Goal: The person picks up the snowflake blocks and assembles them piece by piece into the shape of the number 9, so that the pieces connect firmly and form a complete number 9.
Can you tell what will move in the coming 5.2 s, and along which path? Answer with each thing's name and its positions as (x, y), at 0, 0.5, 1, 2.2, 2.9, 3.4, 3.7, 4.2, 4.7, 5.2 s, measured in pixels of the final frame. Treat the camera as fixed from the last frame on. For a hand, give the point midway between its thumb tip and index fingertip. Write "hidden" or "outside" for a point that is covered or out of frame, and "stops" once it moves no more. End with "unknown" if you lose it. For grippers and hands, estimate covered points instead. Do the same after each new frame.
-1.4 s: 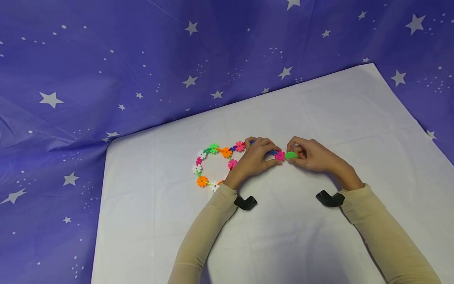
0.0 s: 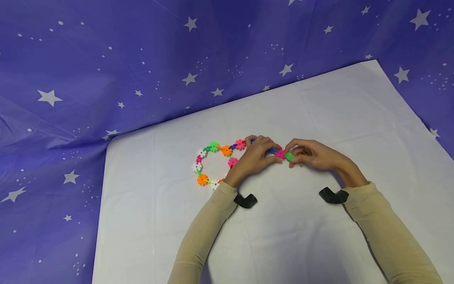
multicolored snowflake block ring with stem: (226, 151) (226, 150) (226, 150) (226, 150) (225, 150) (229, 151) (225, 151) (227, 151) (234, 150) (239, 148)
short purple, blue, pink and green snowflake block chain: (278, 153) (278, 153) (278, 152) (278, 152) (277, 153) (276, 155) (275, 155) (273, 165) (281, 185) (282, 191)
left hand: (281, 155) (281, 155) (281, 154) (282, 154) (282, 155) (241, 150) (201, 152) (199, 151) (202, 150) (203, 147)
right hand: (289, 157) (289, 157) (290, 157) (289, 157) (288, 158) (286, 163) (279, 157) (275, 162) (273, 165) (271, 165)

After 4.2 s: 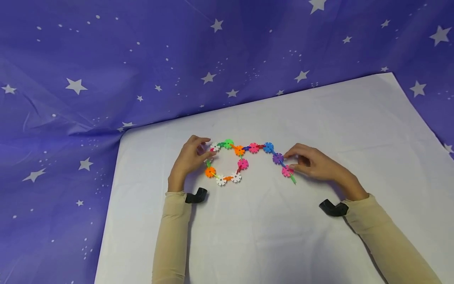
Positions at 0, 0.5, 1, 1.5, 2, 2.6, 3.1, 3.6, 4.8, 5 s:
multicolored snowflake block ring with stem: (240, 151) (246, 150) (252, 149) (258, 146) (269, 145) stops
short purple, blue, pink and green snowflake block chain: (284, 168) (291, 188) (292, 193) (292, 193) (292, 194) (280, 204) (279, 204) (264, 196) (257, 186) (256, 185)
left hand: (211, 149) (214, 148) (216, 146) (223, 148) (231, 150) (231, 155) (233, 163) (243, 174) (261, 185) (265, 188)
right hand: (287, 165) (284, 168) (282, 167) (278, 164) (279, 160) (275, 191) (278, 208) (275, 187) (275, 178) (275, 178)

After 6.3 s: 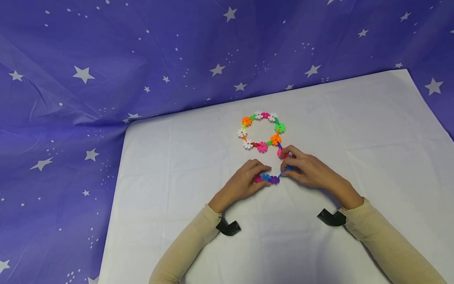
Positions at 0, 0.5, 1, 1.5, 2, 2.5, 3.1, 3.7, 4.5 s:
short purple, blue, pink and green snowflake block chain: (262, 178) (262, 177) (262, 176) (261, 178) (262, 179) (262, 180) (263, 182) (264, 182) (268, 186)
left hand: (270, 179) (261, 180) (262, 177) (263, 180) (264, 183) (264, 183) (269, 184) (271, 185) (262, 192)
right hand: (283, 175) (283, 175) (282, 175) (282, 175) (282, 175) (283, 175) (283, 175) (282, 175) (286, 145)

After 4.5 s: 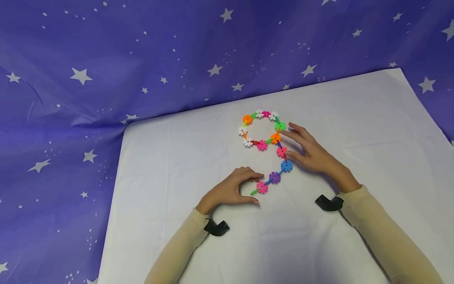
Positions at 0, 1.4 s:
right hand: (284, 144) (282, 174)

